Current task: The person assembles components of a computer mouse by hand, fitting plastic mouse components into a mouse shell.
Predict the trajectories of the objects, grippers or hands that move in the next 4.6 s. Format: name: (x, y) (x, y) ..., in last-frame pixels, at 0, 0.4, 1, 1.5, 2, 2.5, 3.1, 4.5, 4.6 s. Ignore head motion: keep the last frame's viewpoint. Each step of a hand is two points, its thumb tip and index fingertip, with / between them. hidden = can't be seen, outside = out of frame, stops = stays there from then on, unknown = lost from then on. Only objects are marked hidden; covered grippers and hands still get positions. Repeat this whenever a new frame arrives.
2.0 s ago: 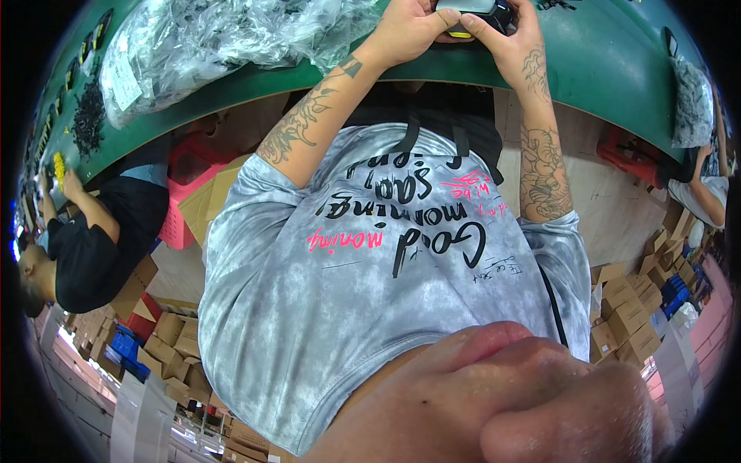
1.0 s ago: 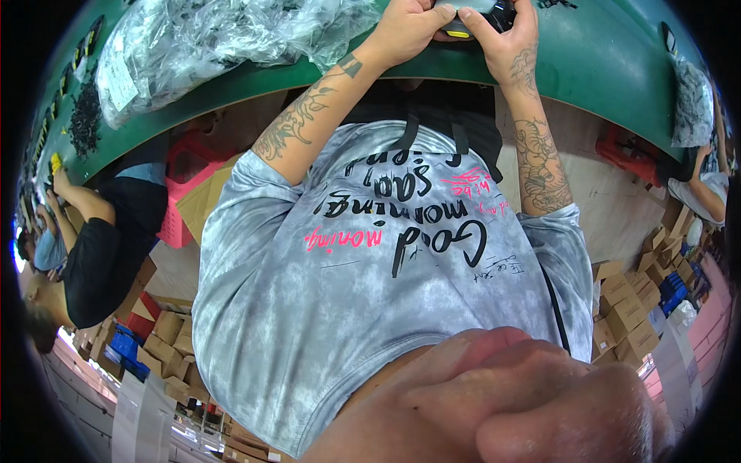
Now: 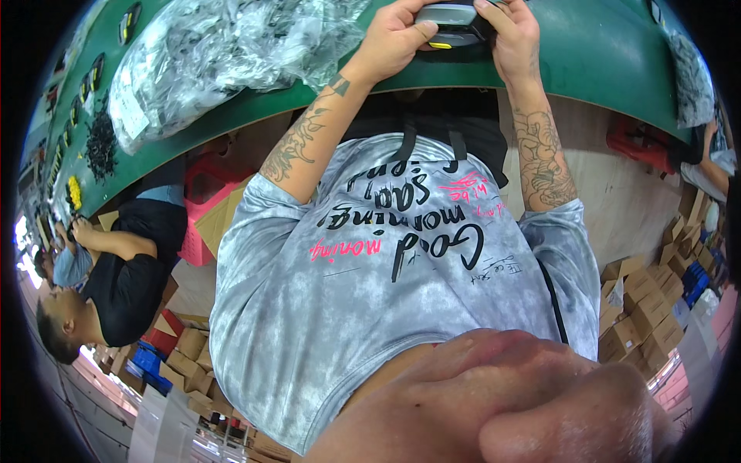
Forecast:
grey, black and yellow mouse: (452, 23) (457, 7) outside outside hidden hidden hidden hidden hidden
grey, black and yellow mouse: hidden hidden outside outside outside (461, 45) (452, 13) (450, 22) (450, 22)
black plastic mouse component: (477, 23) (471, 0) hidden hidden hidden hidden hidden hidden hidden
black plastic mouse component: hidden hidden hidden hidden hidden hidden outside (466, 21) (467, 21)
left hand: (435, 20)/outside (424, 1)/outside outside outside outside (446, 47)/(463, 21) (437, 27)/outside (434, 24)/outside (435, 23)/outside
right hand: (476, 2)/outside (481, 15)/outside (530, 27)/(534, 23) (523, 21)/(523, 20) (523, 20)/(524, 19) outside outside (466, 22)/(467, 11) (467, 22)/(468, 8)

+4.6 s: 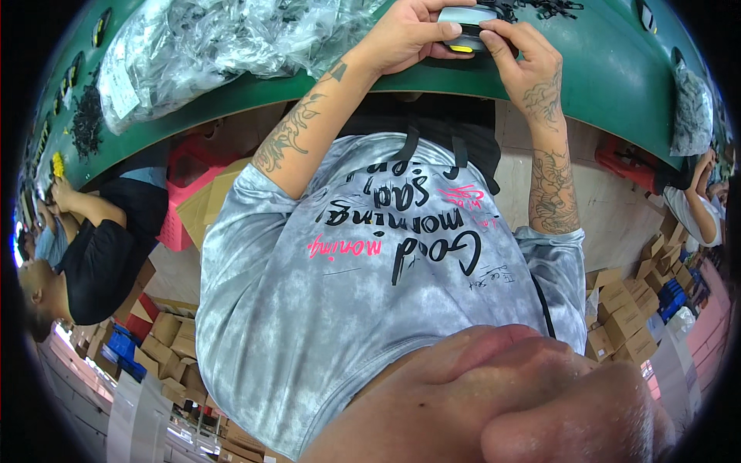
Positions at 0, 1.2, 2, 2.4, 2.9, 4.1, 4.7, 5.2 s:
grey, black and yellow mouse: (469, 30) (474, 13) hidden hidden hidden hidden hidden hidden
black plastic mouse component: (486, 31) (495, 11) hidden hidden hidden hidden hidden hidden
black plastic mouse component: hidden hidden (472, 26) (485, 23) (501, 19) (301, 67) outside (376, 11)
left hand: (455, 29)/outside (452, 14)/outside (427, 26)/(441, 1) outside (484, 1)/outside (281, 75)/(285, 66) outside (180, 10)/outside
right hand: (487, 32)/(490, 19) (531, 8)/outside (523, 28)/(527, 26) (517, 41)/(522, 36) (498, 35)/(526, 16) (481, 57)/(492, 47) (371, 11)/outside outside

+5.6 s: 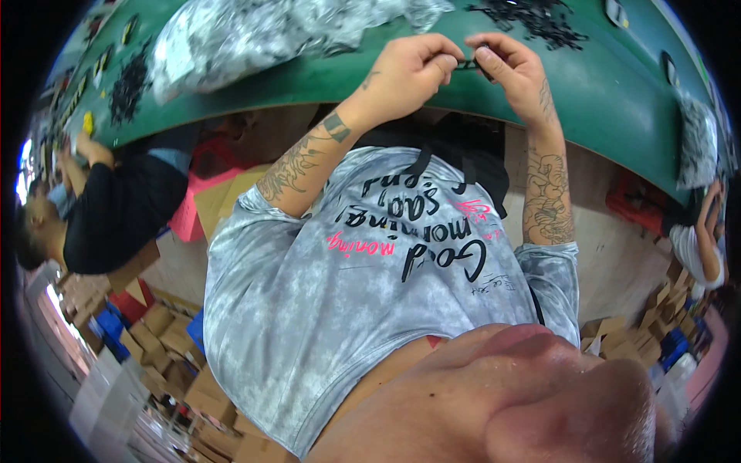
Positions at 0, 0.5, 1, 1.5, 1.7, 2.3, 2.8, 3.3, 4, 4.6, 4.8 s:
grey, black and yellow mouse: outside outside outside outside (576, 19) (492, 54) (495, 57) (493, 62) (509, 70) outside outside
black plastic mouse component: (467, 64) (556, 69) (556, 64) (549, 55) (565, 69) (505, 60) (511, 63) (518, 65) (510, 73) hidden hidden
left hand: (450, 57)/(458, 55) outside outside outside outside (476, 62)/(491, 33) (480, 62)/(494, 38) (476, 62)/(489, 44) (477, 79)/(488, 40) outside outside
right hand: (485, 46)/(475, 37) (552, 68)/(555, 70) (552, 66)/(555, 71) (547, 58)/(550, 64) (559, 70)/(561, 76) (513, 61)/(513, 65) (514, 59)/(523, 64) (500, 65)/(520, 47) (513, 60)/(515, 49) (513, 54)/(507, 54) (516, 58)/(512, 60)

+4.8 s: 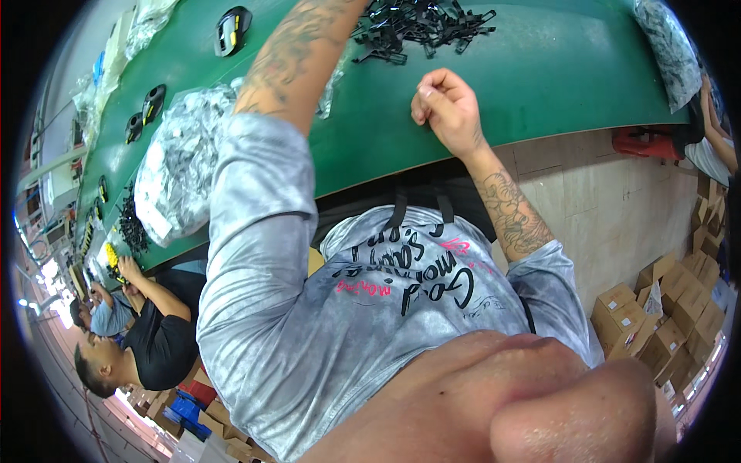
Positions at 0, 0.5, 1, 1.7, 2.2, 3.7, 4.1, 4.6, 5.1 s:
black plastic mouse component: hidden hidden (441, 47) (382, 77) hidden (381, 130) (396, 115) (468, 77) (499, 55)
small clear plastic bag: hidden hidden hidden (311, 98) (316, 113) (359, 116) (327, 133) (299, 189) (365, 114)
left hand: outside outside (383, 143)/(386, 93) (384, 135)/(374, 95) (341, 154)/(323, 128) (317, 136)/(339, 156) (292, 122)/(311, 116) (273, 161)/(270, 151) (382, 131)/(352, 103)
right hand: (422, 86)/(421, 89) (422, 88)/(424, 92) (445, 50)/(447, 41) (379, 82)/(372, 65) (295, 113)/(285, 106) (366, 119)/(359, 111) (398, 108)/(399, 106) (477, 92)/(485, 95) (501, 58)/(511, 53)

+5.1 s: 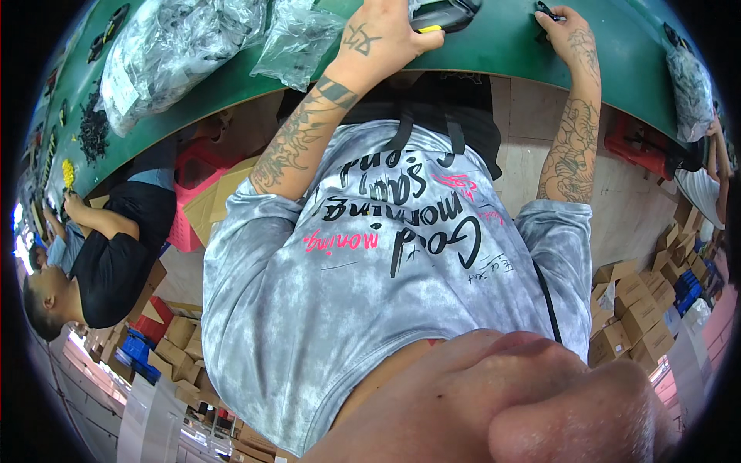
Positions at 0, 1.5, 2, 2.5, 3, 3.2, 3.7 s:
grey, black and yellow mouse: (443, 14) (468, 10) (472, 20) hidden hidden hidden hidden
black plastic mouse component: (548, 13) (489, 7) (489, 14) hidden hidden hidden hidden
small clear plastic bag: (413, 7) (432, 41) (442, 26) hidden hidden hidden hidden
small clear plastic bag: (296, 46) (296, 46) (296, 46) (296, 46) (296, 46) (313, 31) (410, 15)
left hand: (433, 24)/outside (434, 14)/outside (448, 35)/outside outside (258, 21)/(231, 2) (335, 54)/(307, 35) (398, 33)/(406, 8)
right hand: (550, 16)/(559, 17) (452, 10)/outside (491, 5)/outside outside outside (481, 3)/outside (421, 22)/(424, 12)

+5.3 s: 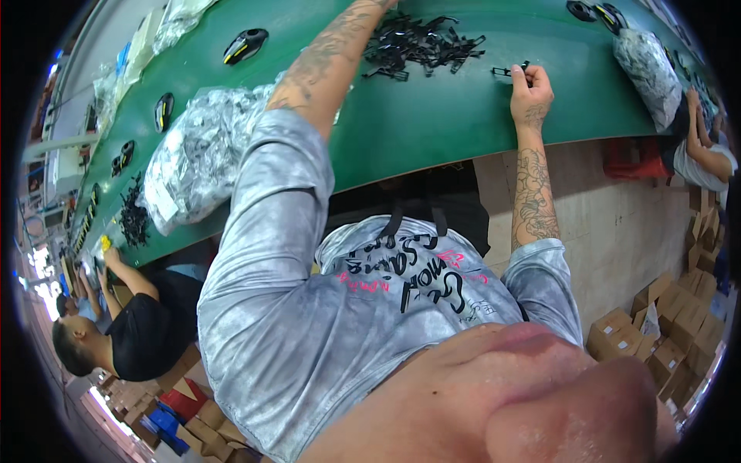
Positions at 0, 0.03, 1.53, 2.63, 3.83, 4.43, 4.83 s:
black plastic mouse component: (511, 72) (512, 73) (411, 111) (419, 113) hidden hidden hidden
small clear plastic bag: hidden hidden (364, 143) (361, 142) (276, 150) stops
small clear plastic bag: hidden hidden hidden hidden (324, 96) (366, 113) (392, 137)
left hand: outside outside (382, 125)/(383, 100) (378, 128)/(383, 99) (301, 50)/(282, 50) (349, 109)/(341, 114) (381, 118)/(383, 121)
right hand: (512, 65)/(519, 73) (511, 65)/(518, 73) (403, 110)/(422, 100) (419, 107)/(420, 88) (431, 99)/(430, 92) (400, 121)/(395, 109) (399, 126)/(401, 111)

